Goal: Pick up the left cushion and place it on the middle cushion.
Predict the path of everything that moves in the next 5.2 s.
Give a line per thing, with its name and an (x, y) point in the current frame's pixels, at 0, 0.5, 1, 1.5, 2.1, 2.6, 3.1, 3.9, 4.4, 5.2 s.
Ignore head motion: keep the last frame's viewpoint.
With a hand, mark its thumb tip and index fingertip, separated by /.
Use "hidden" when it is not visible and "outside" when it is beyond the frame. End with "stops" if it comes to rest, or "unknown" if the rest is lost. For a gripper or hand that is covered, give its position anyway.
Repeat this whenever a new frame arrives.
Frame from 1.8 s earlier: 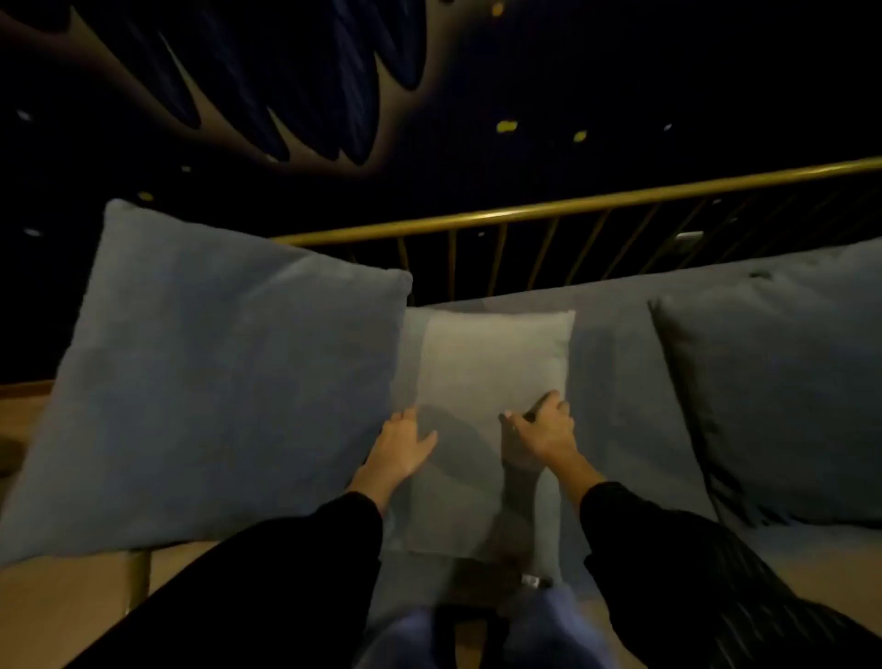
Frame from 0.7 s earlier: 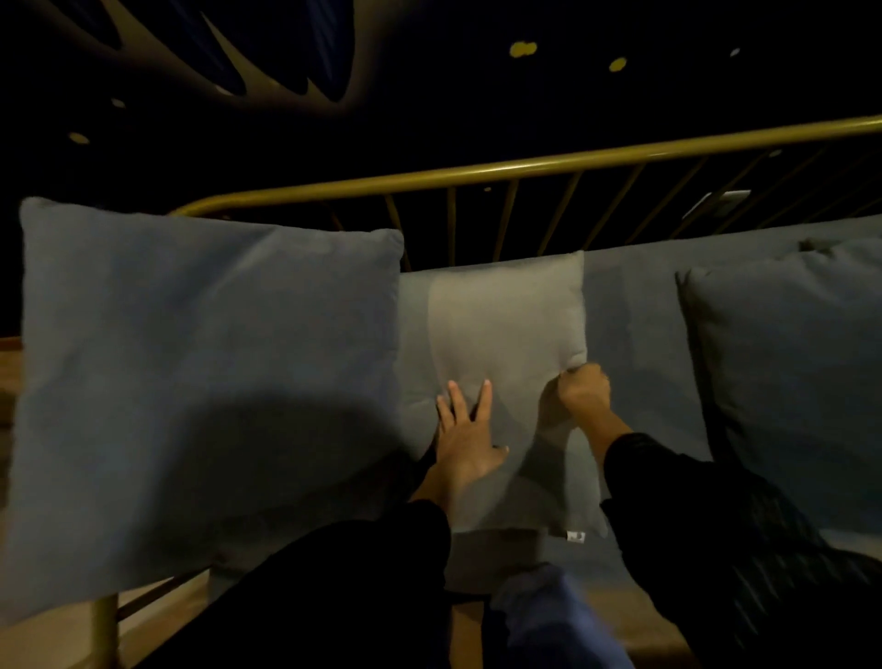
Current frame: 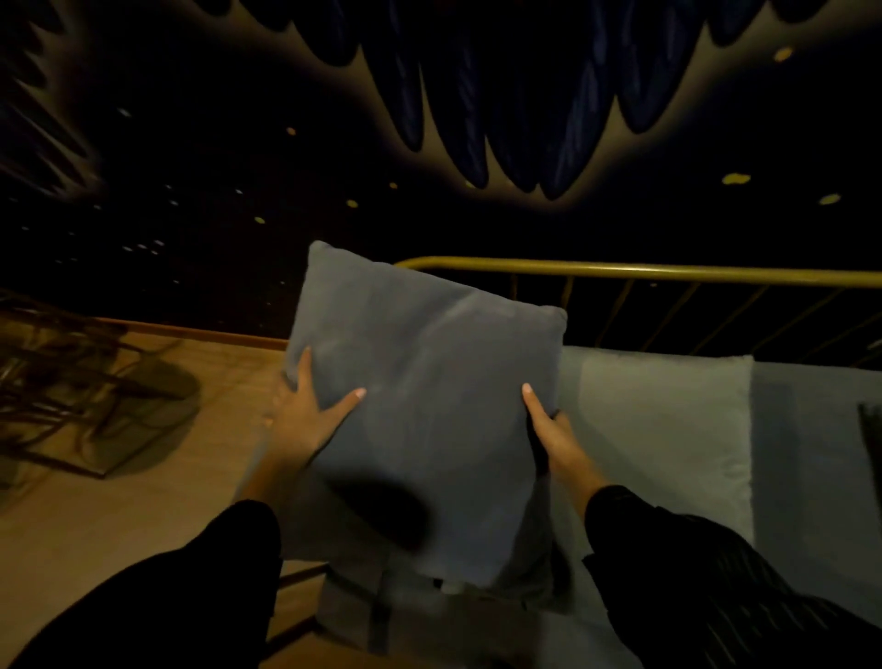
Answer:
blue-grey velvet cushion: (420, 421) (438, 429) (581, 212) (598, 248) (439, 295) (439, 295) (439, 295) (430, 306) (482, 251) (530, 302)
light grey cushion: (655, 448) (655, 448) (655, 448) (655, 448) (611, 490) (589, 537) (523, 542) (510, 545) stops
left hand: (364, 387)/(302, 346) (356, 360)/(328, 359) (459, 250)/(417, 225) (491, 275)/(435, 270) (540, 448)/(512, 459) (518, 490)/(490, 492) (442, 511)/(409, 504) (366, 377)/(331, 353) (409, 308)/(358, 283) (457, 401)/(410, 394)
right hand: (520, 386)/(530, 404) (536, 383)/(546, 385) (715, 222)/(757, 200) (711, 273)/(740, 269) (687, 449)/(729, 476) (675, 477)/(705, 500) (608, 498)/(624, 493) (534, 339)/(565, 299) (567, 294)/(600, 260) (601, 410)/(637, 403)

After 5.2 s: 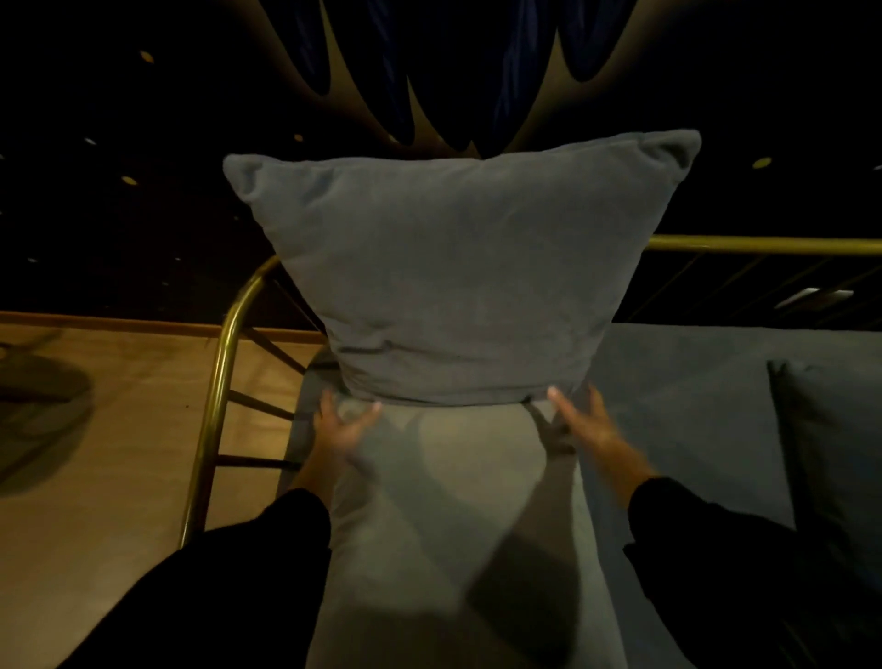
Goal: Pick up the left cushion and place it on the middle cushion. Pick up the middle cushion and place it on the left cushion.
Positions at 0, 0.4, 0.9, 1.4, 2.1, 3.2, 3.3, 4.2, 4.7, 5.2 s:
light grey cushion: (462, 531) (455, 541) (447, 534) (439, 454) stops
blue-grey velvet cushion: (834, 455) (834, 455) (834, 455) (834, 455) outside outside outside (863, 297) (796, 291) (796, 291)
left hand: (391, 392)/(338, 385) (396, 463)/(353, 445) (467, 496)/(459, 451) (804, 470)/(785, 420) outside/(856, 441) outside/(878, 390) outside/(849, 376) (873, 278)/(753, 276) outside/(838, 379) outside
right hand: (545, 390)/(579, 377) (527, 495)/(566, 487) (537, 510)/(560, 508) outside outside outside outside outside outside outside

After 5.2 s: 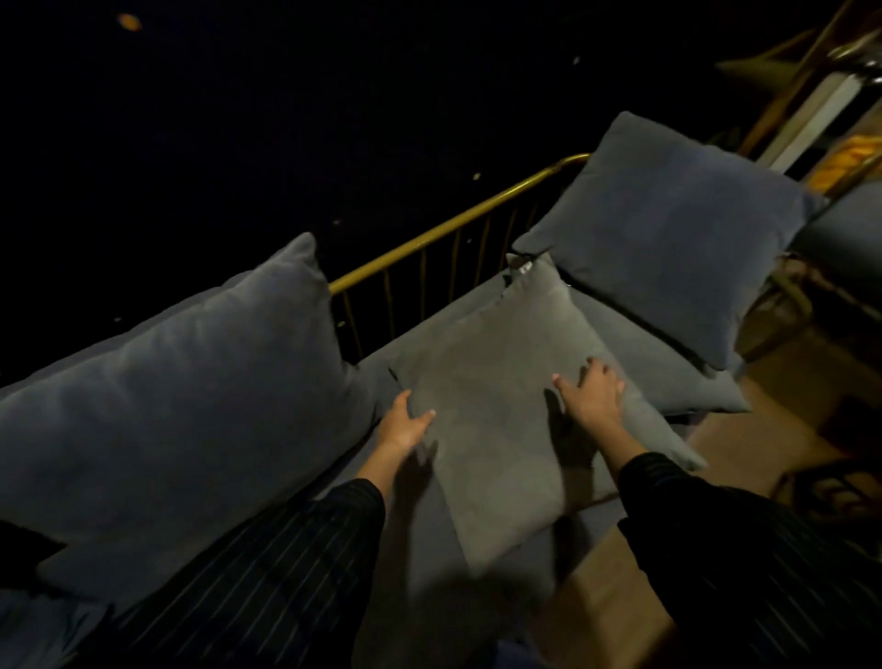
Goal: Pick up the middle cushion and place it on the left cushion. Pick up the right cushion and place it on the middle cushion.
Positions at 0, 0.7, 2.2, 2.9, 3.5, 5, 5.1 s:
light grey cushion: (517, 407) (522, 390) (370, 598) (360, 588) (485, 597) stops
left hand: (432, 408)/(405, 391) (462, 377)/(426, 399) (279, 636)/outside (273, 617)/(212, 621) (441, 473)/(423, 465) (655, 175)/(603, 191) (657, 173)/(606, 187)
right hand: (552, 377)/(589, 367) (548, 344)/(584, 327) (413, 489)/(439, 483) (414, 500)/(431, 484) (502, 451)/(515, 461) (753, 223)/(767, 254) (762, 220)/(772, 247)

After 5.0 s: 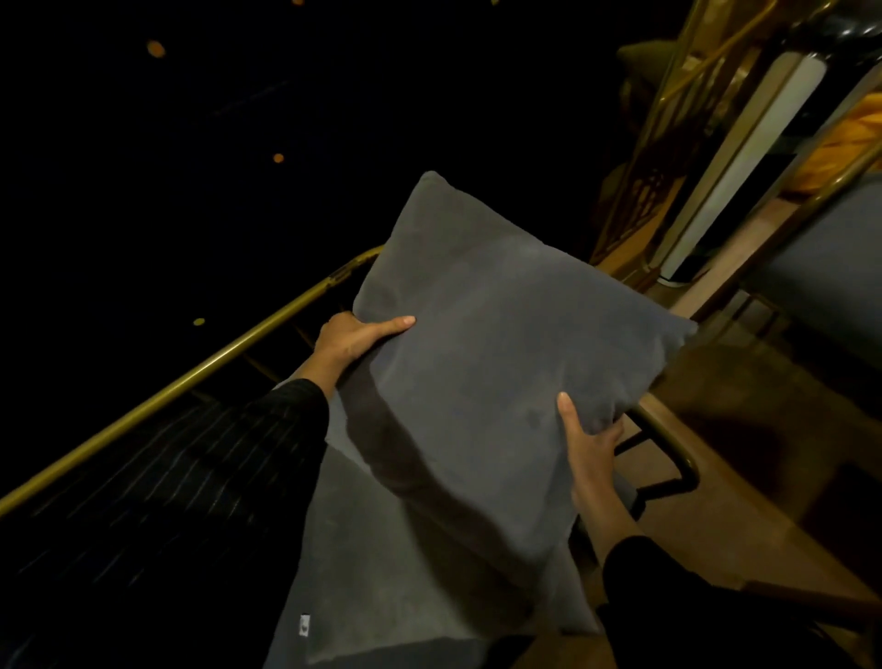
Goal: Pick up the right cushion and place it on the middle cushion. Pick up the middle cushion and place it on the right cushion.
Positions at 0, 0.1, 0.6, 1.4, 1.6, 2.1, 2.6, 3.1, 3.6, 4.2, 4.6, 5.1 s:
blue-grey velvet cushion: (489, 366) (485, 373) (332, 497) outside outside outside outside outside outside outside outside outside
light grey cushion: (400, 559) (400, 559) (400, 559) (400, 559) (400, 559) (400, 559) (434, 489) (432, 484) (416, 538) (364, 478) stops
left hand: (415, 316)/(376, 323) (409, 320)/(369, 324) (106, 575)/(74, 536) outside outside (242, 664)/(222, 625) (366, 469)/(323, 475) (368, 470)/(314, 480) (339, 567)/(310, 598) (234, 613)/(230, 596) outside outside
right hand: (557, 388)/(615, 404) (561, 393)/(613, 401) (413, 502)/(463, 437) outside outside (342, 557)/(344, 557) (463, 464)/(508, 413) (473, 460)/(510, 403) (445, 493)/(460, 415) (383, 490)/(391, 455) outside outside

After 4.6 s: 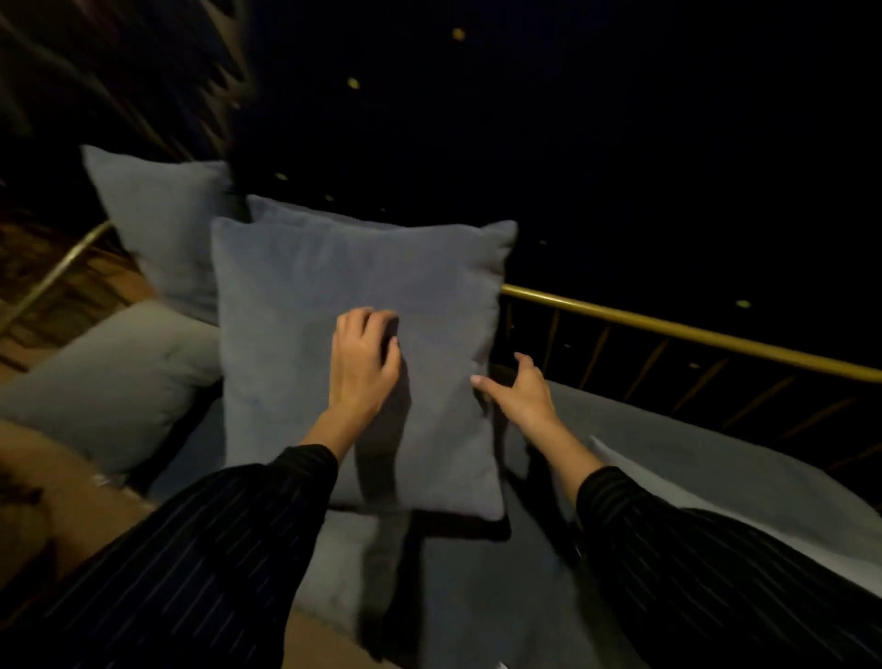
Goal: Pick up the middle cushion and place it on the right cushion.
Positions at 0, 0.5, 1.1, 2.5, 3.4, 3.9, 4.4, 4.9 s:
blue-grey velvet cushion: (361, 359) (373, 366) (452, 345) (786, 398) (801, 400) (801, 400) (803, 412) (813, 372)
light grey cushion: (730, 524) (730, 524) (730, 524) (730, 524) outside outside outside outside
left hand: (387, 343)/(383, 324) (279, 330)/(232, 317) (369, 296)/(315, 274) (690, 355)/(624, 361) (666, 590)/(588, 557) (660, 621)/(578, 581) (656, 433)/(591, 385) (689, 377)/(649, 336)
right hand: (470, 377)/(513, 352) (409, 352)/(483, 340) (545, 368)/(572, 348) outside (804, 665)/(858, 660) outside outside outside

